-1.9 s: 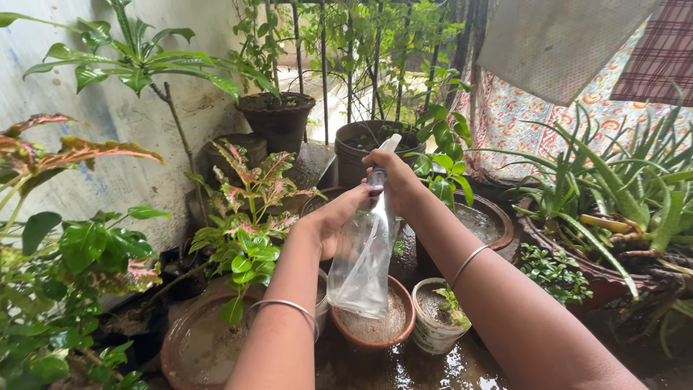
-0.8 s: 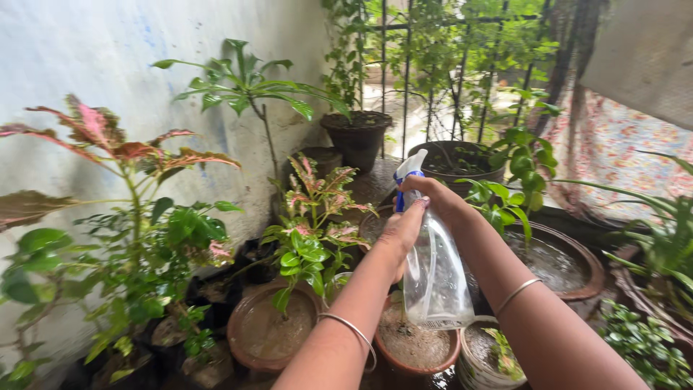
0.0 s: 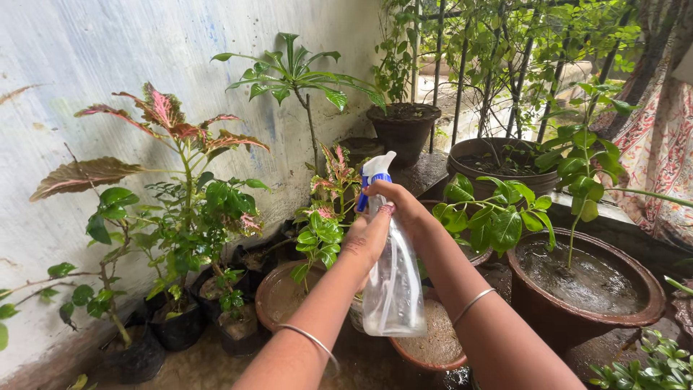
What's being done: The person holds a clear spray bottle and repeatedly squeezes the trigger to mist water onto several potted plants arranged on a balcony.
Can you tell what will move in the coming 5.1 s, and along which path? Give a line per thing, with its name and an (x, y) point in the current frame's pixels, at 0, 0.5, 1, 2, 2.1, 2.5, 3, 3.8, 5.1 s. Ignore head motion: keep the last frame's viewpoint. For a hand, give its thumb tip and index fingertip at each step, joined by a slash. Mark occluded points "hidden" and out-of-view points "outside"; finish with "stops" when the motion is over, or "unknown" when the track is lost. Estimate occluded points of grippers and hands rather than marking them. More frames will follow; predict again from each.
clear spray bottle with white and blue trigger: (390, 257) (371, 259) (384, 269) (439, 288) (447, 290) (451, 299) (432, 291) (399, 259) (390, 238)
left hand: (388, 207)/(383, 218) (364, 209)/(370, 228) (367, 217)/(365, 242) (419, 237)/(412, 258) (427, 235)/(412, 258) (430, 245)/(427, 267) (416, 240)/(411, 263) (392, 206)/(385, 227) (382, 191)/(389, 212)
right hand: (372, 191)/(367, 195) (349, 196)/(345, 202) (347, 206)/(340, 212) (392, 228)/(383, 233) (399, 228)/(390, 234) (404, 238)/(401, 246) (392, 231)/(387, 235) (373, 193)/(369, 191) (365, 171)/(362, 175)

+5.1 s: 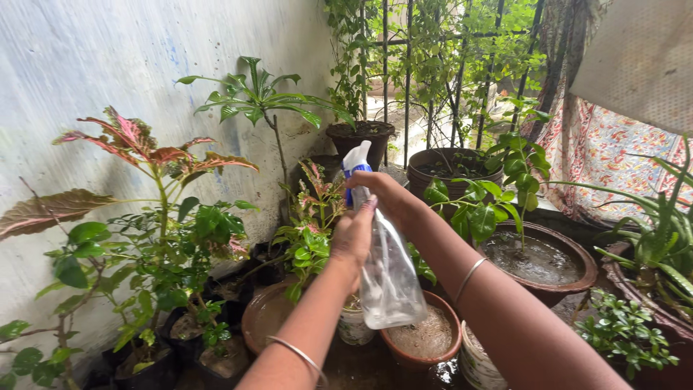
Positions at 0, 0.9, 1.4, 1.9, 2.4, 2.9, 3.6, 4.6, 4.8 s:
clear spray bottle with white and blue trigger: (382, 245) (381, 248) (359, 247) (338, 249) (326, 231) (296, 218) (237, 198) (275, 195) (284, 206)
left hand: (371, 201)/(377, 221) (368, 197)/(362, 204) (327, 197)/(352, 216) (310, 204)/(329, 223) (304, 182)/(308, 183) (277, 166)/(292, 172) (189, 135)/(221, 143) (227, 136)/(254, 151) (253, 149)/(269, 160)
right hand: (351, 183)/(347, 188) (352, 182)/(348, 184) (315, 187)/(317, 191) (298, 193)/(301, 196) (284, 158)/(274, 165) (259, 138)/(250, 145) (191, 117)/(182, 137) (242, 122)/(234, 129) (244, 133)/(235, 148)

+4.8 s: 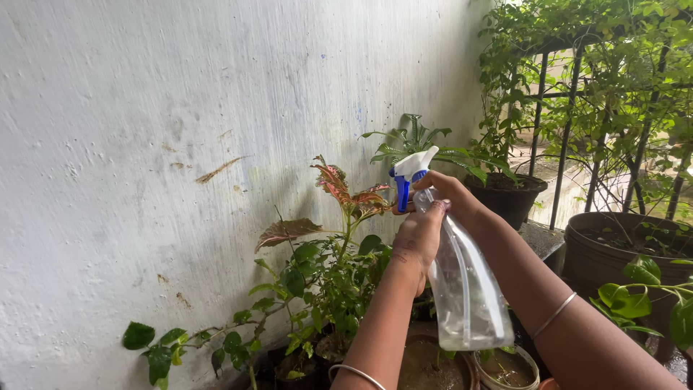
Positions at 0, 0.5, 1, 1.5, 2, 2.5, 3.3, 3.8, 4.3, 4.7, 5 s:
clear spray bottle with white and blue trigger: (454, 256) (471, 265) (480, 273) (497, 274) (511, 285) (515, 309) (495, 315) (478, 301) (446, 302) (440, 312) (444, 316)
left hand: (444, 202)/(447, 211) (459, 212)/(460, 219) (467, 222)/(463, 225) (484, 225)/(480, 233) (498, 233)/(510, 244) (526, 264)/(510, 264) (506, 271)/(481, 266) (474, 244)/(462, 248) (444, 244)/(438, 249) (437, 252)/(435, 259) (440, 257)/(441, 268)
right hand: (421, 183)/(407, 195) (429, 193)/(417, 203) (440, 201)/(427, 212) (451, 208)/(439, 218) (482, 199)/(465, 212) (474, 229)/(468, 236) (452, 231)/(449, 239) (432, 226)/(431, 231) (402, 223)/(394, 223) (397, 230)/(385, 230) (398, 236)/(389, 235)

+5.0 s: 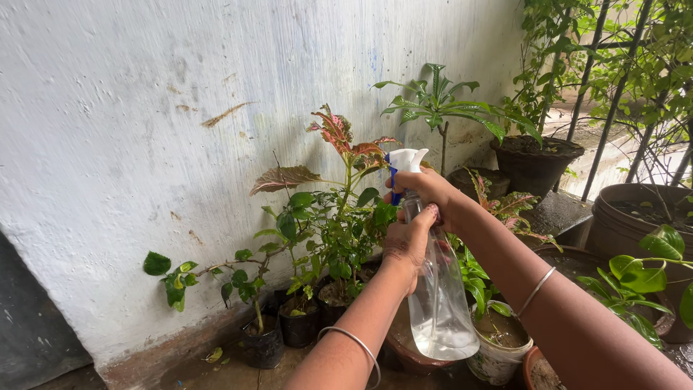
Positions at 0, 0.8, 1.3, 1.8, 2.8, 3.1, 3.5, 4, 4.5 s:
clear spray bottle with white and blue trigger: (434, 265) (458, 262) (484, 285) (532, 290) (449, 286) (425, 278) (395, 244) (375, 220) (358, 207)
left hand: (435, 208)/(437, 220) (451, 208)/(445, 212) (470, 225)/(472, 232) (517, 232)/(502, 242) (433, 228)/(435, 240) (417, 222)/(417, 234) (391, 207)/(411, 232) (358, 184)/(388, 189) (340, 168)/(374, 181)
right hand: (397, 185)/(389, 185) (407, 190)/(391, 188) (421, 212)/(410, 217) (454, 219)/(439, 230) (386, 218)/(377, 224) (374, 206)/(368, 215) (381, 166)/(379, 173) (365, 146)/(359, 153) (340, 132)/(332, 138)

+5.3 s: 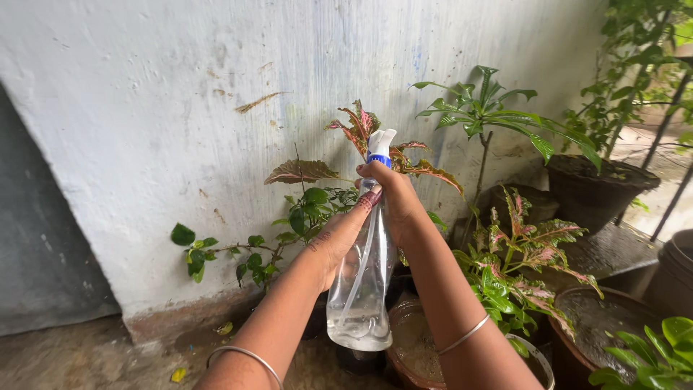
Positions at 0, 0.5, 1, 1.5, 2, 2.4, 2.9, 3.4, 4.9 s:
clear spray bottle with white and blue trigger: (366, 247) (348, 274) (351, 299) (386, 307) (421, 316) (405, 333) (364, 340) (345, 342) (374, 306)
left hand: (374, 192)/(377, 216) (338, 210)/(344, 224) (354, 244)/(351, 261) (384, 252)/(377, 260) (409, 258)/(418, 278) (387, 269)/(390, 297) (348, 279)/(352, 304) (323, 284)/(327, 313) (353, 243)/(363, 278)
right hand: (367, 170)/(359, 174) (338, 201)/(334, 209) (339, 229)/(335, 232) (362, 231)/(357, 234) (387, 242)/(384, 247) (367, 262)/(366, 268) (332, 270)/(331, 275) (305, 277)/(308, 281) (327, 232)/(325, 236)

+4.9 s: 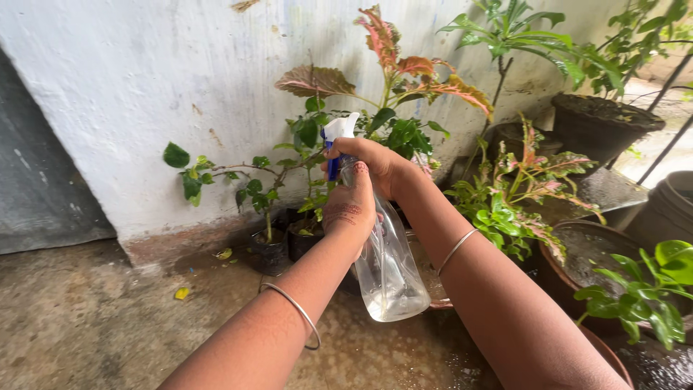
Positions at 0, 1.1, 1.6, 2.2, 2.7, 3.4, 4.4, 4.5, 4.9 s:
clear spray bottle with white and blue trigger: (379, 227) (408, 240) (433, 240) (451, 247) (464, 244) (474, 256) (511, 270) (515, 273) (564, 283)
left hand: (361, 162)/(368, 201) (401, 170)/(390, 198) (423, 170)/(425, 209) (447, 177)/(434, 204) (462, 176)/(451, 201) (473, 185)/(449, 205) (517, 207)/(485, 221) (516, 207)/(484, 225) (547, 211)/(526, 240)
right hand: (332, 152)/(328, 157) (378, 159)/(377, 166) (398, 164)/(397, 173) (416, 165)/(411, 168) (428, 162)/(420, 162) (438, 174)/(425, 176) (476, 189)/(458, 185) (480, 189)/(460, 188) (505, 200)/(495, 211)

